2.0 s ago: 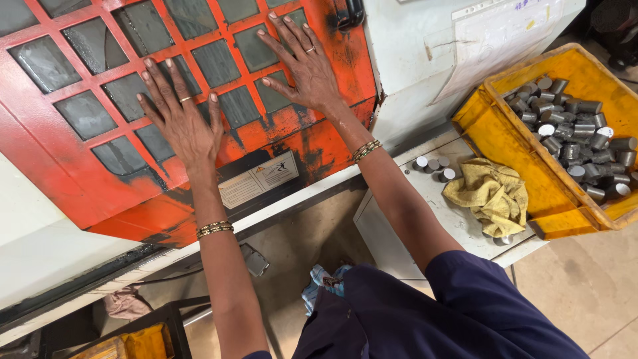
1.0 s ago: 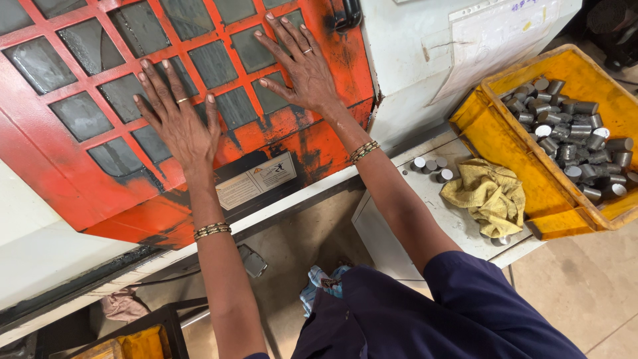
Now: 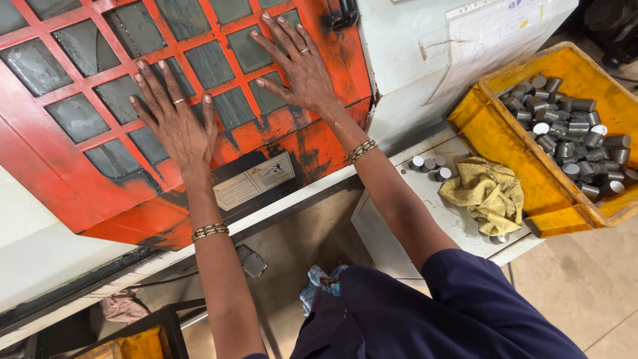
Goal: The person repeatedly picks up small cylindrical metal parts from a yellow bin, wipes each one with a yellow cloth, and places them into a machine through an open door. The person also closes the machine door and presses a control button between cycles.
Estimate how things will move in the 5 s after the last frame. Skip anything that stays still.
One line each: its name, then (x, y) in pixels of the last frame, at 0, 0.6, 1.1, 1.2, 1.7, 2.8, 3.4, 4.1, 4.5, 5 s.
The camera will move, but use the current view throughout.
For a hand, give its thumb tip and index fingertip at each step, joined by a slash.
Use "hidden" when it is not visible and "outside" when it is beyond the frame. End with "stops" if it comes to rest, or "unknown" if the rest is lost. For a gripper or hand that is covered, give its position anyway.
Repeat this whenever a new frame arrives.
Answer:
orange sliding machine door: (166, 81) (166, 81) (166, 81) (166, 81) (166, 81) (166, 81) (166, 81) (166, 81) (166, 81) (213, 61)
right hand: (255, 85)/(254, 37) (254, 85)/(254, 37) (254, 86)/(254, 37) (254, 86)/(254, 37) (253, 85)/(254, 36) (255, 83)/(255, 35) (254, 84)/(254, 35) (255, 81)/(255, 32) (267, 78)/(260, 31) (279, 90)/(276, 46)

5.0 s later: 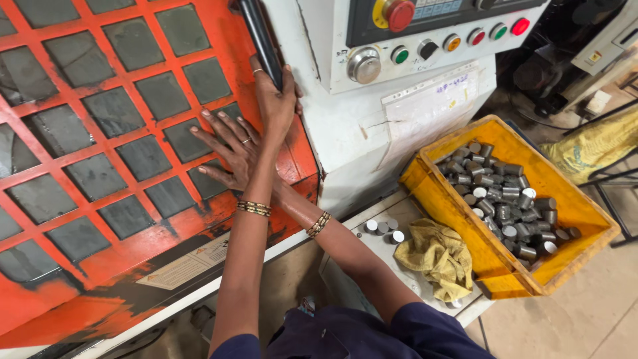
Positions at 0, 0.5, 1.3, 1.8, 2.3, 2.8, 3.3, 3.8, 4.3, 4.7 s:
orange sliding machine door: (144, 158) (155, 157) (40, 257) outside outside outside outside (28, 319) (28, 310) outside
shiny machined metal cylinder: hidden hidden hidden hidden hidden (42, 109) (87, 111) (281, 245) (357, 272) (419, 294)
steel cylinder blank: (396, 237) (396, 237) (396, 237) (396, 237) (396, 237) (396, 237) (396, 237) (396, 237) (396, 237) (380, 243)
left hand: (290, 66)/(271, 52) (287, 74)/(292, 90) (106, 136)/(119, 156) outside outside outside outside (43, 224)/outside (27, 228)/outside outside
right hand: (213, 181)/(206, 141) (289, 281)/(280, 264) (350, 242)/(350, 233) (289, 253)/(288, 244) (95, 201)/(93, 195) (34, 99)/(40, 92) (84, 104)/(87, 111) (281, 250)/(279, 238) (412, 276)/(432, 266) (377, 248)/(384, 248)

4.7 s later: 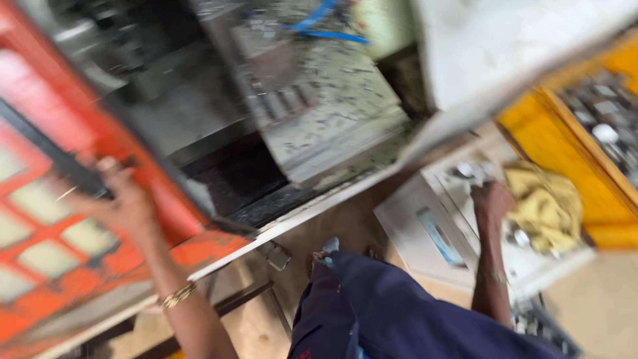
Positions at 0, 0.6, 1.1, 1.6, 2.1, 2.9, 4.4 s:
orange sliding machine door: (45, 224) outside outside outside outside outside (122, 152)
steel cylinder blank: (483, 182) (206, 108) (157, 18) (144, 20) (152, 27) (149, 25) hidden
left hand: (109, 169)/(53, 174) (133, 142)/(103, 142) (142, 164)/(110, 163) (136, 169)/(110, 172) (134, 167)/(111, 168) (141, 162)/(118, 162) (145, 56)/(162, 86)
right hand: (474, 187)/(482, 188) (214, 115)/(208, 97) (164, 17)/(167, 7) (155, 18)/(150, 10) (159, 21)/(155, 17) (157, 20)/(154, 18) (483, 18)/(509, 12)

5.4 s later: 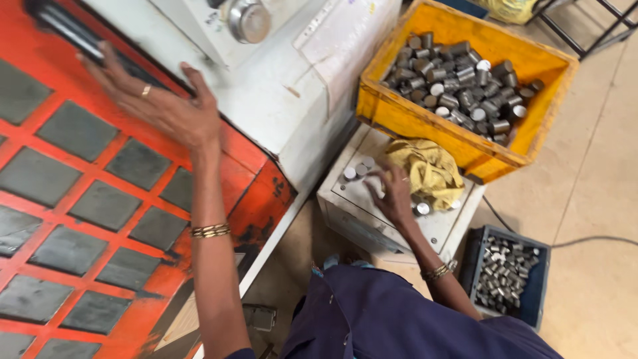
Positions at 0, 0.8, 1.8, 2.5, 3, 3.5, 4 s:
orange sliding machine door: (75, 229) (105, 259) stops
yellow cloth: (429, 172) (406, 173) (411, 168) stops
shiny machined metal cylinder: (423, 207) (423, 207) (423, 207) (422, 198) (421, 198) (402, 259) (385, 271)
bunch of machined metal cylinders: hidden (463, 195) (463, 195) (463, 195) (463, 195) (463, 195) (448, 180)
left hand: (178, 63)/(108, 50) (340, 193)/(319, 174) (342, 250)/(359, 227) (351, 265)/(364, 247) (349, 267)/(360, 251) (362, 250)/(380, 242) (362, 241)/(377, 239)
right hand: (365, 184)/(372, 176) (409, 165)/(404, 155) (430, 164)/(436, 149) (413, 199)/(415, 176) (404, 191)/(411, 177) (386, 252)/(384, 235) (407, 203)/(409, 180)

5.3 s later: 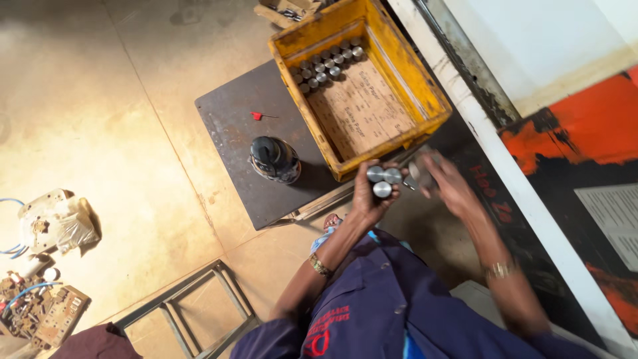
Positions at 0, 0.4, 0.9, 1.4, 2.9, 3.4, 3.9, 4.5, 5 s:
shiny machined metal cylinder: (382, 188) (326, 174) (316, 152) (313, 144) hidden hidden hidden hidden hidden
bunch of machined metal cylinders: (419, 175) (326, 75) (317, 80) (316, 70) stops
left hand: (373, 161)/(394, 167) (310, 156)/(328, 152) (297, 139)/(311, 136) (292, 135)/(302, 134) (301, 142)/(315, 133) stops
right hand: (428, 160)/(419, 164) (319, 77)/(328, 73) (321, 77)/(320, 67) (299, 126)/(291, 117) (300, 114)/(282, 94) (296, 116)/(293, 92) (301, 102)/(295, 77) (323, 86)/(313, 74) (308, 89)/(304, 82)

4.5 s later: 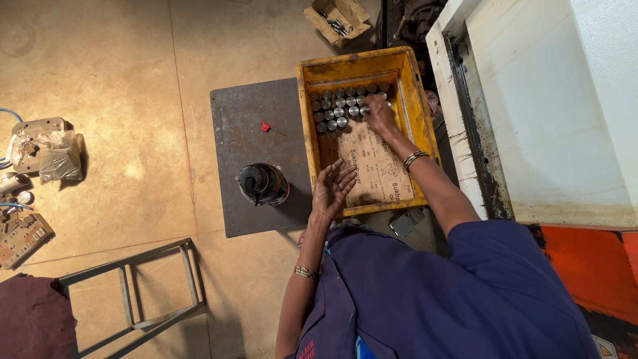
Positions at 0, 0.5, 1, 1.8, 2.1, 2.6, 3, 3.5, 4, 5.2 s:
right hand: (368, 116)/(363, 100) (352, 113)/(351, 105) (371, 113)/(360, 101) (384, 108)/(373, 97) (377, 111)/(370, 97) (379, 109)/(379, 99) (345, 127)/(340, 115) (384, 112)/(378, 97) (348, 122)/(344, 126) (342, 130)/(328, 105)

